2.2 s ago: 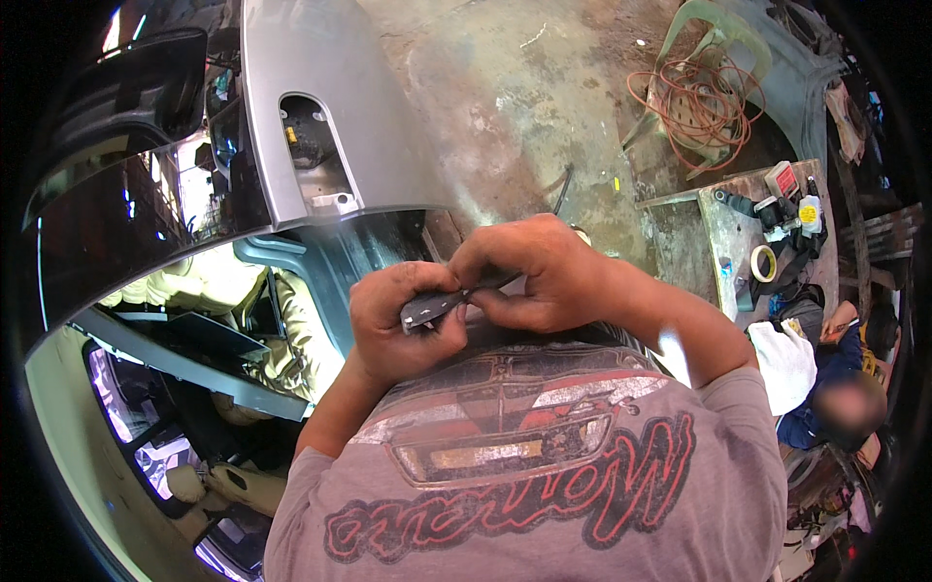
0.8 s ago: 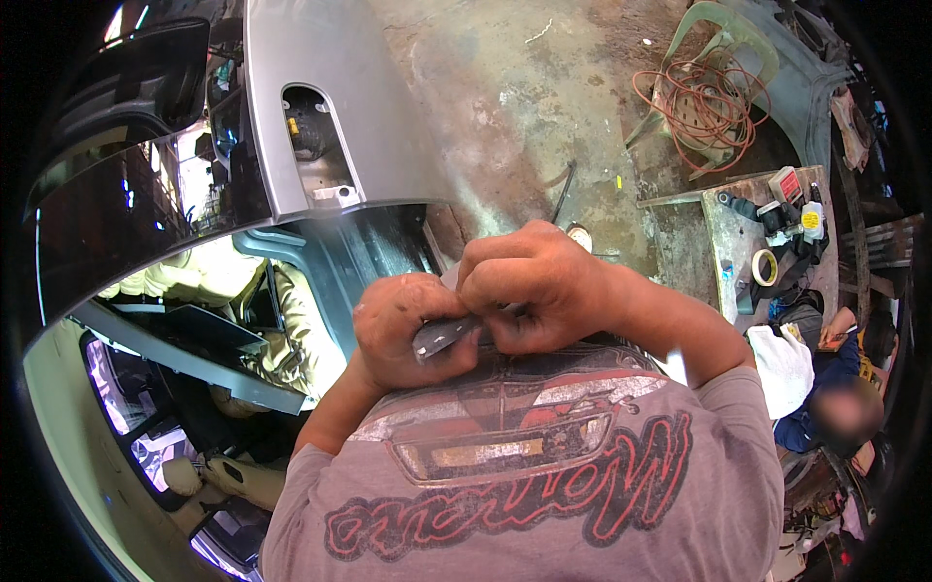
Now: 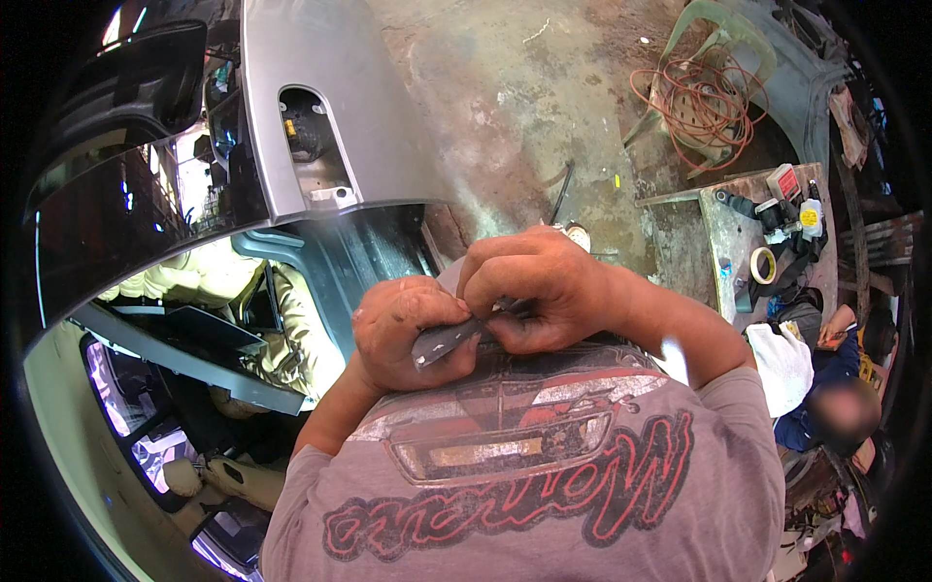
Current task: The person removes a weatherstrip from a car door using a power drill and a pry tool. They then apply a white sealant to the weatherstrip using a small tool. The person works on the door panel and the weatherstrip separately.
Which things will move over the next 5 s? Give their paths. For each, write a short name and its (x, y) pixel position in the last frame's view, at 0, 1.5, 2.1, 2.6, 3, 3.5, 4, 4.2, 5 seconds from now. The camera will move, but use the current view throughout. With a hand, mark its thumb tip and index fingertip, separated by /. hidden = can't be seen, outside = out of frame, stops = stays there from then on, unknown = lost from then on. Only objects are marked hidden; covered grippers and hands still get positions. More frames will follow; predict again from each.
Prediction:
black rubber weatherstrip: (466, 330) (456, 325) (457, 319) (455, 316) (455, 315) (453, 314) (448, 312) stops
left hand: (473, 329)/(458, 313) (459, 333)/(443, 314) (456, 333)/(438, 311) (453, 330)/(435, 307) (455, 329)/(436, 307) (448, 330)/(429, 306) (442, 332)/(423, 304) stops
right hand: (493, 326)/(492, 309) (486, 325)/(480, 320) (483, 322)/(475, 313) (481, 318)/(472, 308) (485, 320)/(480, 312) (479, 322)/(468, 307) (477, 324)/(471, 311) (471, 323)/(464, 313) (472, 318)/(471, 305)

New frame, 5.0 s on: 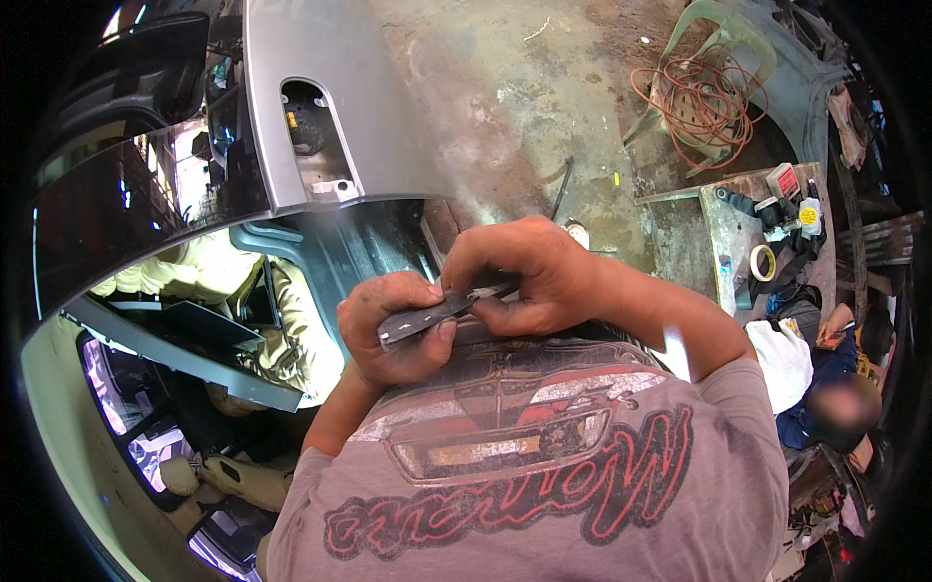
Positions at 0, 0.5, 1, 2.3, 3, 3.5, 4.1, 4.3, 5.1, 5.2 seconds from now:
black rubber weatherstrip: (451, 304) (447, 299) (446, 293) (459, 299) (457, 302) (453, 298) (450, 291) (446, 290) (429, 279) (428, 279)
left hand: (445, 323)/(428, 294) (443, 315)/(425, 287) (445, 303)/(434, 278) (461, 316)/(449, 314) (457, 316)/(448, 314) (453, 314)/(443, 309) (444, 306)/(433, 299) (442, 303)/(431, 296) (420, 292)/(401, 274) (420, 292)/(402, 279)
right hand: (480, 308)/(480, 294) (475, 301)/(477, 289) (470, 299)/(462, 278) (480, 308)/(485, 295) (473, 314)/(474, 296) (472, 310)/(482, 293) (469, 304)/(469, 283) (468, 304)/(463, 282) (458, 285)/(443, 260) (456, 288)/(444, 266)

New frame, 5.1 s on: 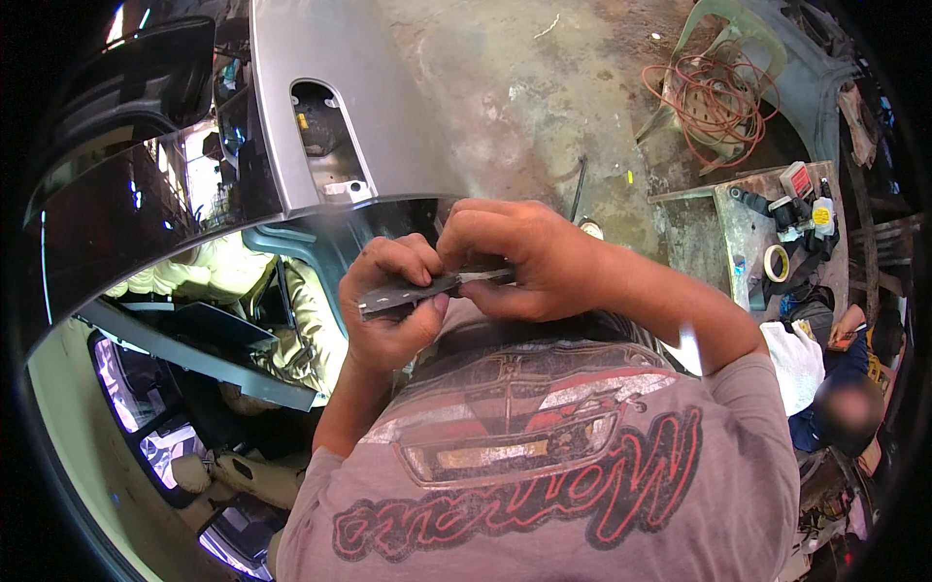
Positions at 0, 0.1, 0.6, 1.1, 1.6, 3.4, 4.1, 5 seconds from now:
left hand: (435, 297)/(416, 279) (436, 296)/(417, 284) (436, 293)/(415, 281) (438, 279)/(419, 266) (440, 276)/(421, 263) (431, 281)/(410, 267) (429, 292)/(407, 278) (433, 300)/(412, 288)
right hand: (473, 290)/(459, 265) (471, 293)/(460, 272) (479, 289)/(480, 277) (483, 282)/(480, 274) (485, 281)/(471, 270) (479, 282)/(469, 276) stops

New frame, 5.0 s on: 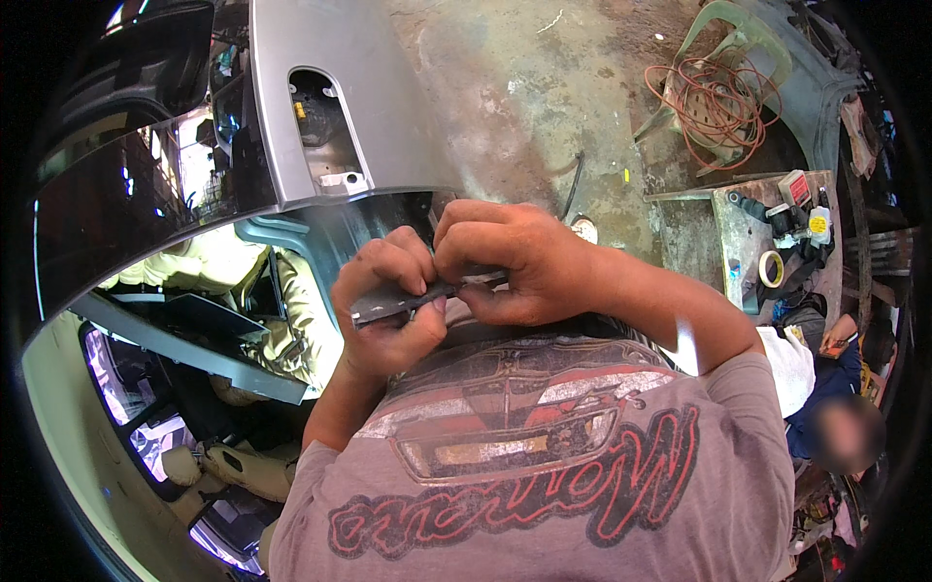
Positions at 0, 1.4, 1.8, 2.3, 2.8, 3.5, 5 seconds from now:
right hand: (471, 292)/(466, 277) (473, 295)/(484, 278) (471, 295)/(484, 277) (471, 301)/(482, 281) (476, 306)/(484, 286) (486, 290)/(469, 270) (512, 255)/(514, 241)

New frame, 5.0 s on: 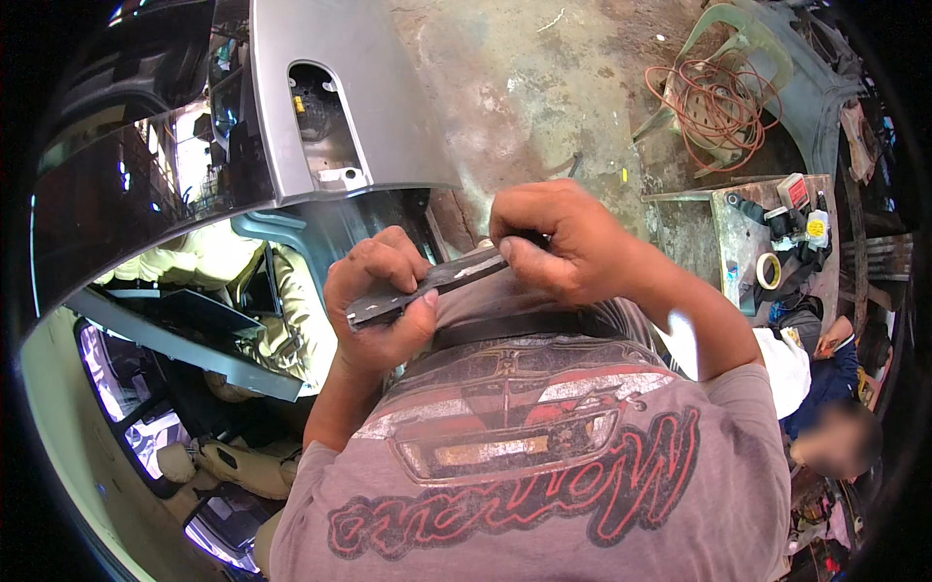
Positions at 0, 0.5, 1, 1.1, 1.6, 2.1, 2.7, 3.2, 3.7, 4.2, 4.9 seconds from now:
black rubber weatherstrip: (449, 274) (447, 271) (440, 286) (443, 287) (451, 277) (450, 280) (454, 271) (410, 250) (363, 262) (376, 276) (395, 310)
strip of white masking tape: hidden hidden hidden hidden hidden hidden hidden hidden (510, 211) (494, 247) (523, 257)
left hand: (427, 292)/(405, 286) (428, 286)/(406, 279) (439, 297)/(419, 292) (440, 297)/(420, 293) (434, 296)/(414, 293) (437, 296)/(417, 291) (428, 289)/(407, 285) (327, 277)/(296, 266) (203, 328)/(182, 312) (366, 288)/(363, 257) (391, 326)/(378, 286)
right hand: (515, 254)/(517, 240) (486, 273)/(479, 261) (478, 293)/(471, 274) (480, 291)/(475, 274) (509, 266)/(506, 254) (487, 274)/(483, 263) (497, 259)/(490, 232) (532, 238)/(494, 212) (505, 237)/(491, 214) (514, 267)/(489, 240) (515, 247)/(518, 243)

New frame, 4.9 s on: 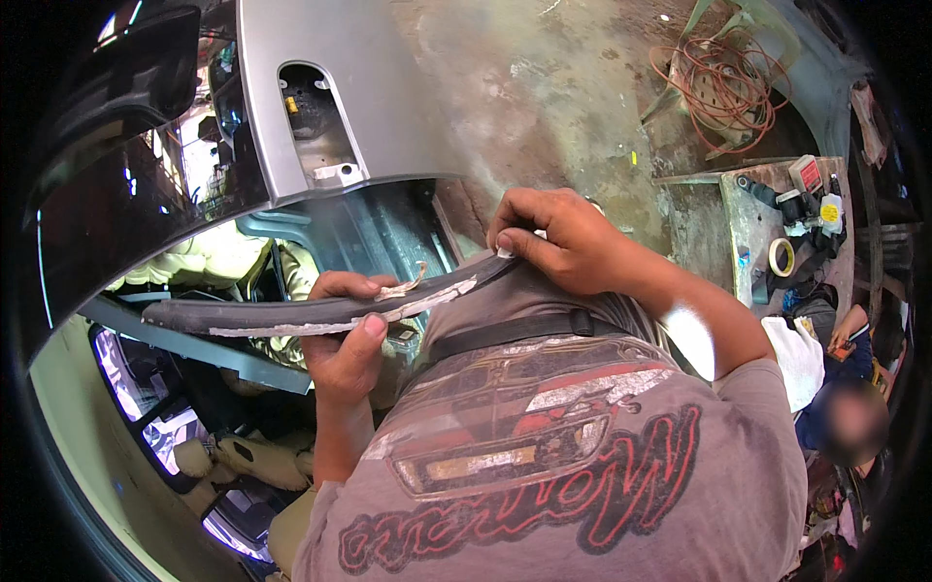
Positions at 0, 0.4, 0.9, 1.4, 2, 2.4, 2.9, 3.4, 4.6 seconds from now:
black rubber weatherstrip: (382, 307) (397, 300) (400, 306) (393, 301) (389, 297) (386, 303) (387, 323) (396, 323) (400, 322)
strip of white masking tape: (504, 250) (534, 215) (583, 184) (589, 178) (600, 168) stops
left hand: (376, 324)/(364, 284) (331, 336)/(318, 296) (296, 362)/(282, 323) (268, 345)/(265, 307) (267, 332)/(272, 296) (267, 344)/(273, 307) (262, 353)/(269, 313) (288, 352)/(289, 312) (297, 358)/(290, 314)
right hand: (503, 238)/(507, 234) (560, 187)/(561, 190) (627, 151)/(624, 155) (623, 173)/(620, 160) (493, 262)/(484, 246) (487, 257)/(480, 245) (498, 271)/(493, 260) (535, 213)/(518, 208) (496, 253)/(503, 247)

